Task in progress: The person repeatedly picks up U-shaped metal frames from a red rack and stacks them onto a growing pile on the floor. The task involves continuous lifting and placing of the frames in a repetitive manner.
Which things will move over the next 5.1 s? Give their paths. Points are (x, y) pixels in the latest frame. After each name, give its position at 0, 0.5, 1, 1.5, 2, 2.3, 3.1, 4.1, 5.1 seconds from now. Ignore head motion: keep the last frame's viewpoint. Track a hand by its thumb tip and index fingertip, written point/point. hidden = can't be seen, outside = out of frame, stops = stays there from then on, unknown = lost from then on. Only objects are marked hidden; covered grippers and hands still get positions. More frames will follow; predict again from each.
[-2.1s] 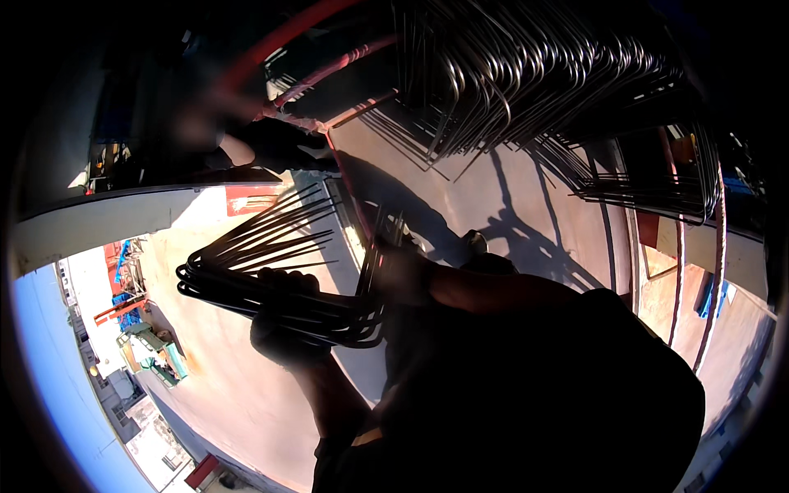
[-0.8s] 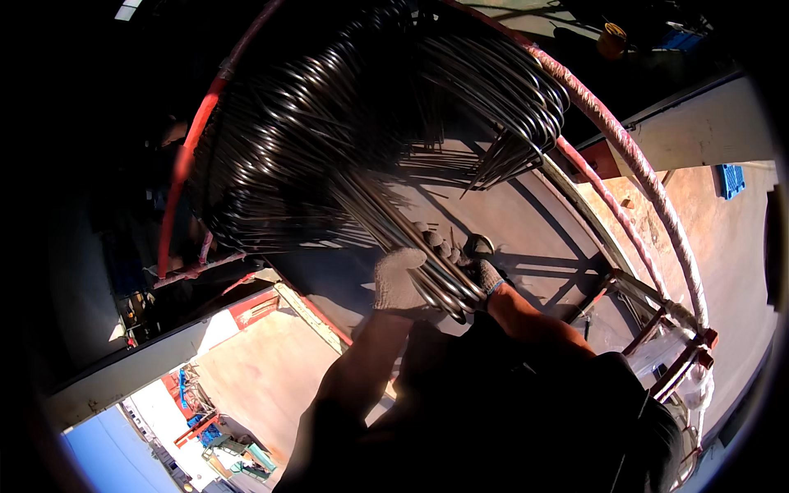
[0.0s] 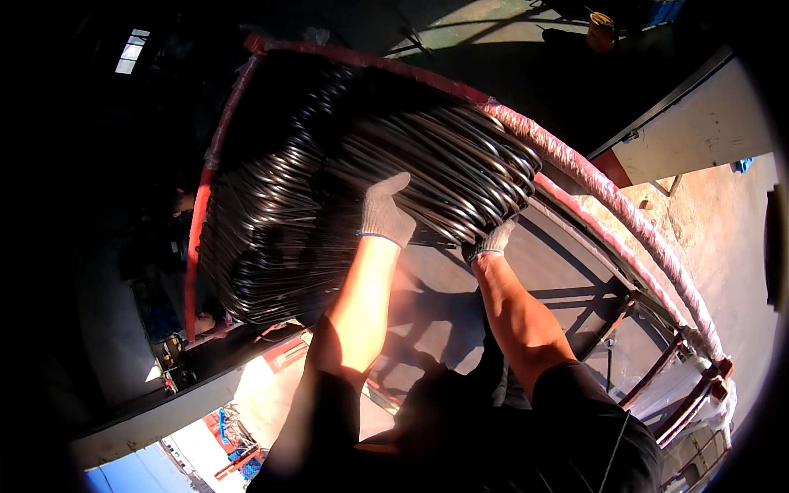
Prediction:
bundle of U-shaped metal frames: (413, 197) (419, 196) (438, 198) (445, 191) (446, 186) (441, 191) (469, 203) stops
bundle of U-shaped metal frames: hidden hidden (240, 377) (240, 377) (240, 377) (240, 377) (240, 377) (236, 376) (243, 418)
left hand: (398, 170)/(402, 161) (409, 196)/(414, 176) (413, 179)/(430, 170) (418, 181)/(418, 171) (429, 176)/(428, 167) (425, 179)/(440, 177) (315, 356)/(318, 351) (222, 395)/(221, 384) (224, 425)/(217, 415)
right hand: (514, 204)/(489, 187) (510, 209)/(494, 205) (528, 229)/(509, 231) (514, 229)/(518, 222) (479, 237)/(491, 221) (475, 240)/(490, 220) (486, 277)/(518, 263) (391, 364)/(401, 353) (295, 388)/(295, 378)

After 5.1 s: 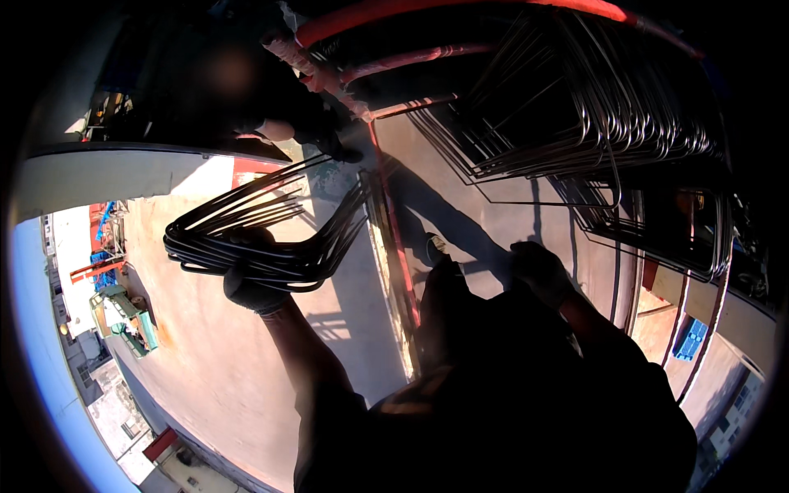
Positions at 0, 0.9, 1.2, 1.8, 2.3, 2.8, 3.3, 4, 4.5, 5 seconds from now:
bundle of U-shaped metal frames: (259, 256) (469, 371) (530, 341) (610, 284) (650, 205) (660, 209) (673, 217) (687, 224) (690, 231) (682, 242)
bundle of U-shaped metal frames: hidden hidden hidden hidden (331, 143) (331, 143) (331, 143) (331, 143) (331, 143) (308, 165)
left hand: (240, 265)/(231, 228) (587, 423)/(588, 395) (639, 389)/(642, 371) (698, 329)/(697, 306) (692, 228)/(692, 224) (702, 215)/(698, 214) (699, 207)/(697, 208) (709, 210)/(706, 207) (598, 272)/(594, 268) (370, 186)/(375, 174)
right hand: (515, 269)/(514, 253) (536, 301)/(519, 317) (585, 329)/(572, 341) (621, 305)/(617, 309) (645, 250)/(644, 238) (680, 266)/(670, 251) (687, 275)/(682, 274) (700, 233)/(719, 217) (699, 233)/(715, 218) (659, 219)/(670, 202)

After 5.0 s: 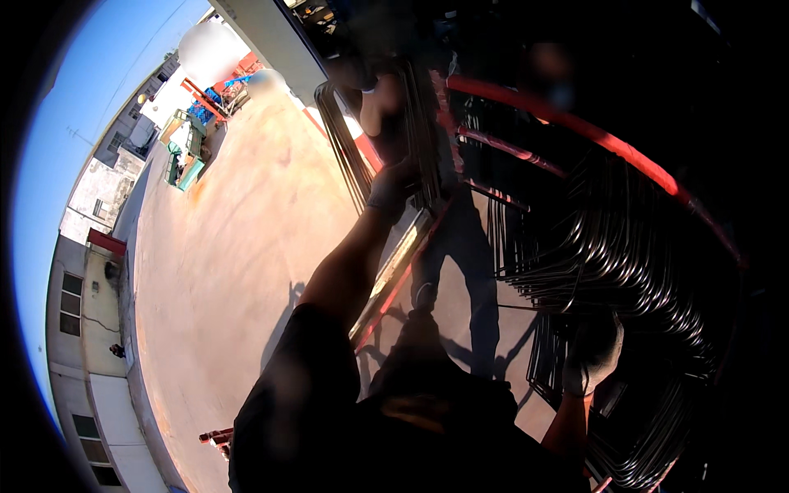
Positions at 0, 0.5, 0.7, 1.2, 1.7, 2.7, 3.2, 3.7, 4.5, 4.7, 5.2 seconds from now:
bundle of U-shaped metal frames: (388, 129) (366, 119) (374, 112) (356, 138) (346, 197) (436, 352) (514, 444) (584, 453) (635, 436) (626, 428) (623, 423)
left hand: (406, 160)/(414, 161) (401, 99)/(402, 94) (394, 93)/(405, 85) (351, 135)/(370, 122) (317, 199)/(357, 186) (422, 360)/(445, 362) (483, 436)/(504, 432) (564, 431)/(578, 426) (627, 432)/(629, 434) (640, 423)/(641, 424) (622, 411)/(638, 407)
right hand: (592, 325)/(609, 311) (485, 284)/(489, 283) (489, 298)/(494, 298) (470, 280)/(472, 278) (341, 166)/(371, 150) (406, 386)/(436, 350) (458, 480)/(496, 455) (539, 473)/(568, 451) (615, 468)/(625, 474) (585, 467)/(582, 459) (575, 450)/(590, 454)

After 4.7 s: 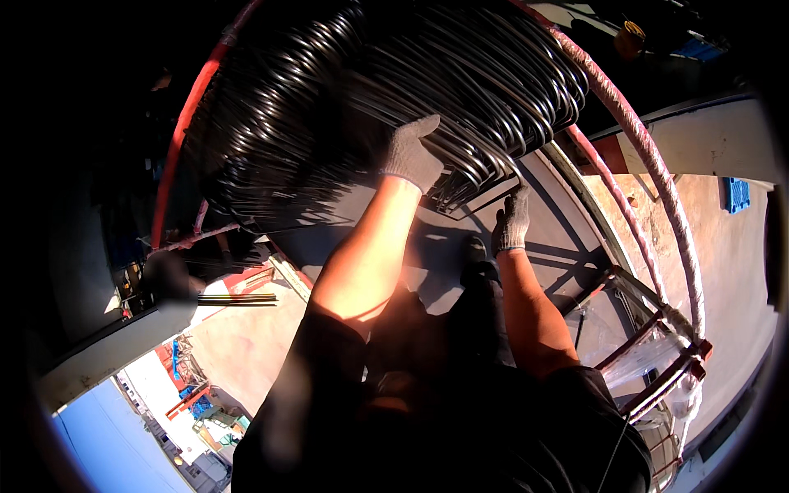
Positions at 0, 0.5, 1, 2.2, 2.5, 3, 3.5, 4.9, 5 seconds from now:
bundle of U-shaped metal frames: (444, 136) (439, 137) (431, 122) (389, 179) (389, 179) (389, 179) (389, 179) hidden hidden
bundle of U-shaped metal frames: (203, 290) (203, 290) (203, 290) (182, 324) (197, 305) (199, 309) (180, 328) (347, 174) (369, 158)
left hand: (430, 117)/(442, 111) (416, 140)/(421, 112) (415, 126)/(421, 112) (168, 308)/(164, 311) (186, 321)/(200, 316) (203, 308)/(207, 296) (183, 334)/(187, 316) (361, 162)/(372, 153) (377, 142)/(388, 136)
right hand: (520, 186)/(517, 183) (483, 198)/(507, 174) (497, 159)/(486, 147) (272, 276)/(267, 256) (158, 246)/(149, 229) (208, 316)/(207, 300) (204, 356)/(202, 345) (363, 216)/(374, 185) (375, 191)/(391, 167)

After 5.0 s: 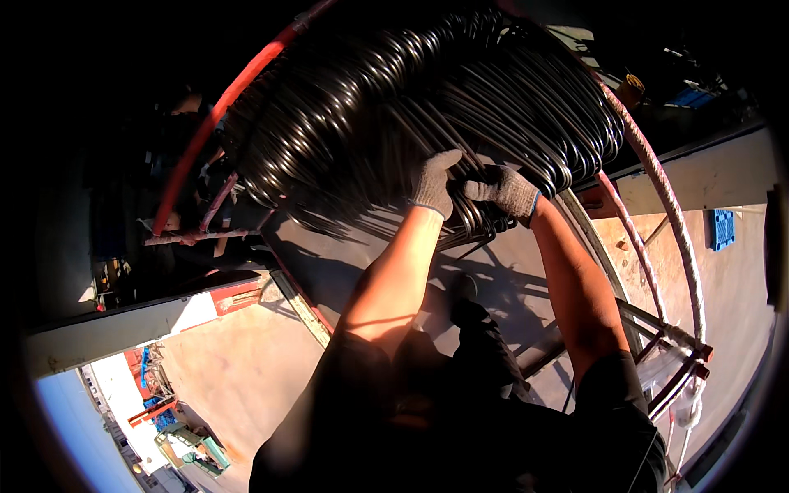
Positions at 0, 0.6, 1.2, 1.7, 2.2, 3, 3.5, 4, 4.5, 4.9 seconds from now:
bundle of U-shaped metal frames: (444, 166) (472, 160) (467, 159) (467, 159) (467, 159) hidden hidden hidden hidden hidden
single U-shaped metal frame: hidden hidden (235, 182) (320, 116) (527, 31) (518, 208) hidden hidden hidden hidden
bundle of U-shaped metal frames: hidden hidden hidden (168, 298) (168, 298) (161, 320) (193, 335) (197, 317) (212, 303) (232, 319)
left hand: (449, 154)/(458, 151) (366, 183)/(345, 167) (243, 276)/(240, 272) (258, 261)/(258, 256) (256, 286)/(254, 279) (136, 334)/(133, 332) (167, 319)/(170, 319) (182, 321)/(196, 317) (205, 299)/(218, 288) (236, 330)/(243, 319)
right hand: (464, 192)/(462, 178) (477, 190)/(493, 149) (255, 188)/(259, 175) unknown

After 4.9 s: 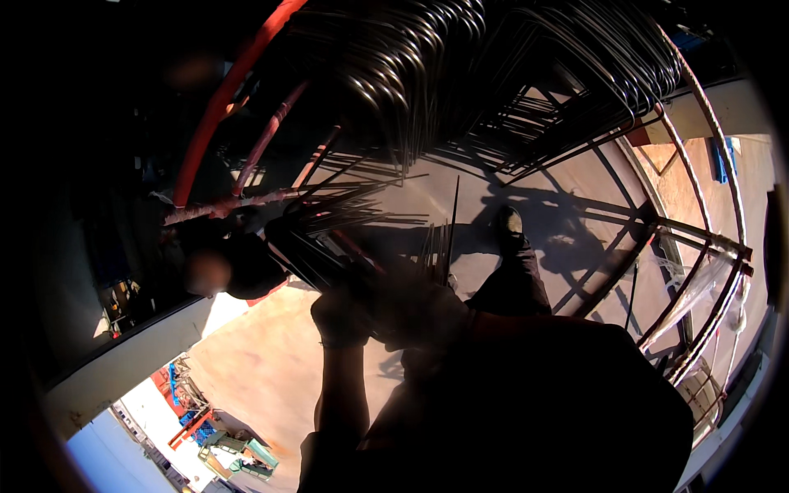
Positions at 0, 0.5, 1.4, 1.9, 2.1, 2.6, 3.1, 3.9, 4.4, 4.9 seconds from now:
bundle of U-shaped metal frames: (351, 265) (452, 260) (577, 83) (560, 81) (566, 82) (582, 82) (593, 93) stops
bundle of U-shaped metal frames: hidden hidden hidden hidden hidden (231, 277) (231, 277) (280, 293) (272, 320) (374, 277)
left hand: (345, 285)/(351, 268) (444, 275)/(438, 253) (547, 67)/(551, 70) (524, 74)/(537, 73) (538, 75)/(546, 78) (542, 136)/(544, 137) (270, 285)/(263, 283) (185, 313)/(193, 296) (220, 356)/(229, 317) (406, 294)/(400, 260)
right hand: (377, 352)/(348, 289) (493, 318)/(478, 257) (616, 118)/(634, 103) (600, 116)/(639, 107) (603, 113)/(642, 105) (620, 114)/(648, 106) (382, 239)/(370, 208) (192, 314)/(189, 313) (288, 396)/(276, 385) (486, 351)/(474, 333)

